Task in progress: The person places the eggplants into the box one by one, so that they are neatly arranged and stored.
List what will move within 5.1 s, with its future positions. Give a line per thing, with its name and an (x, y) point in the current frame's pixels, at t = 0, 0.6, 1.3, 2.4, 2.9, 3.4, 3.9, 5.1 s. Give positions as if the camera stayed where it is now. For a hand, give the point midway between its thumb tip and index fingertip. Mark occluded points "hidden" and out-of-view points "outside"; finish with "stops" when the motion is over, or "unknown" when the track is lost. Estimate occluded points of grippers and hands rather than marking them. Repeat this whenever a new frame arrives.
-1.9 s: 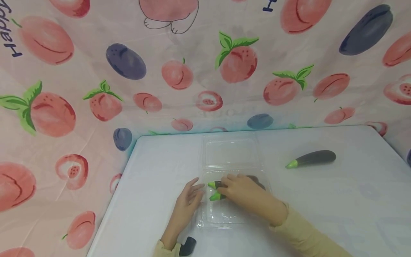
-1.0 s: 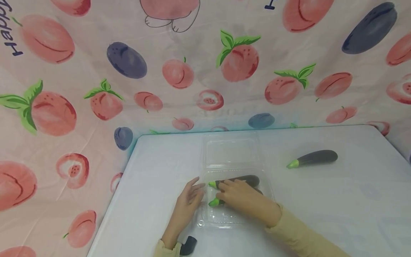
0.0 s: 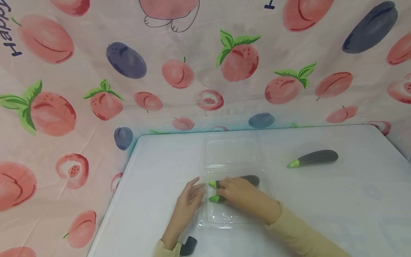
right hand: (223, 199) (229, 195) (238, 190) (254, 184) (261, 180) (268, 177) (274, 173) (288, 165)

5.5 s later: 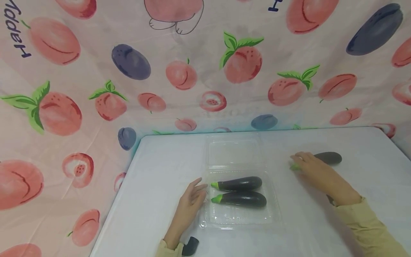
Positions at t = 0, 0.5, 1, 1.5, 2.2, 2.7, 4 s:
dark purple eggplant with green stem: (318, 160) (318, 160) (318, 160) (317, 160) (318, 164) (313, 164) (299, 167)
right hand: (295, 165) (299, 161) (302, 161) (304, 161) (303, 164) (299, 164) (285, 168)

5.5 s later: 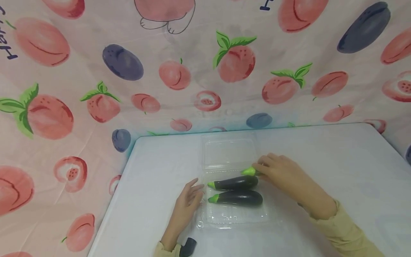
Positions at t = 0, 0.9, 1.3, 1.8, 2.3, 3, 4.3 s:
dark purple eggplant with green stem: (271, 172) (256, 180) (248, 184) (244, 190) (238, 198) (236, 205) (235, 213)
right hand: (257, 174) (243, 182) (236, 186) (230, 192) (225, 198) (222, 203) (221, 216)

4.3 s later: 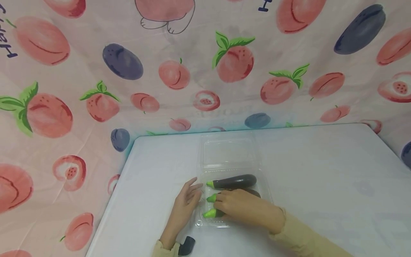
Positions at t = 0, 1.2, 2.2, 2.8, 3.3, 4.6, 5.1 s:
right hand: (220, 214) (219, 214) (220, 205) (226, 191) (234, 174) (254, 151) (256, 149)

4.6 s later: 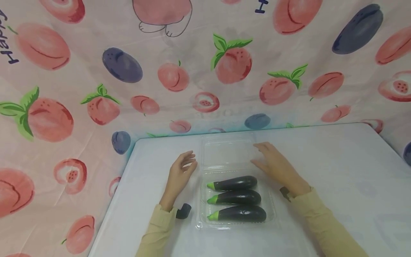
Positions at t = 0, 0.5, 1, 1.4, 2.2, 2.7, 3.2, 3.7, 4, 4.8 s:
right hand: (253, 152) (256, 150) (257, 149) (257, 150) (258, 151) (258, 152) (258, 151) (259, 149) (260, 147) (262, 147)

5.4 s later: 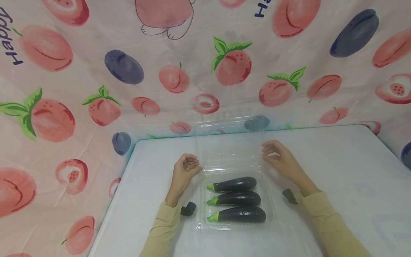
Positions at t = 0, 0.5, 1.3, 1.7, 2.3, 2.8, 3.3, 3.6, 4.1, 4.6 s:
clear plastic clamshell box: (232, 177) (232, 181) (232, 185) (232, 187) (233, 192) (234, 195) stops
left hand: (200, 163) (200, 165) (198, 165) (199, 168) (197, 174) (198, 175) (199, 175) (199, 177) (198, 185) (199, 192)
right hand: (263, 151) (265, 157) (266, 161) (266, 163) (266, 166) (268, 171) (268, 173) (268, 176) stops

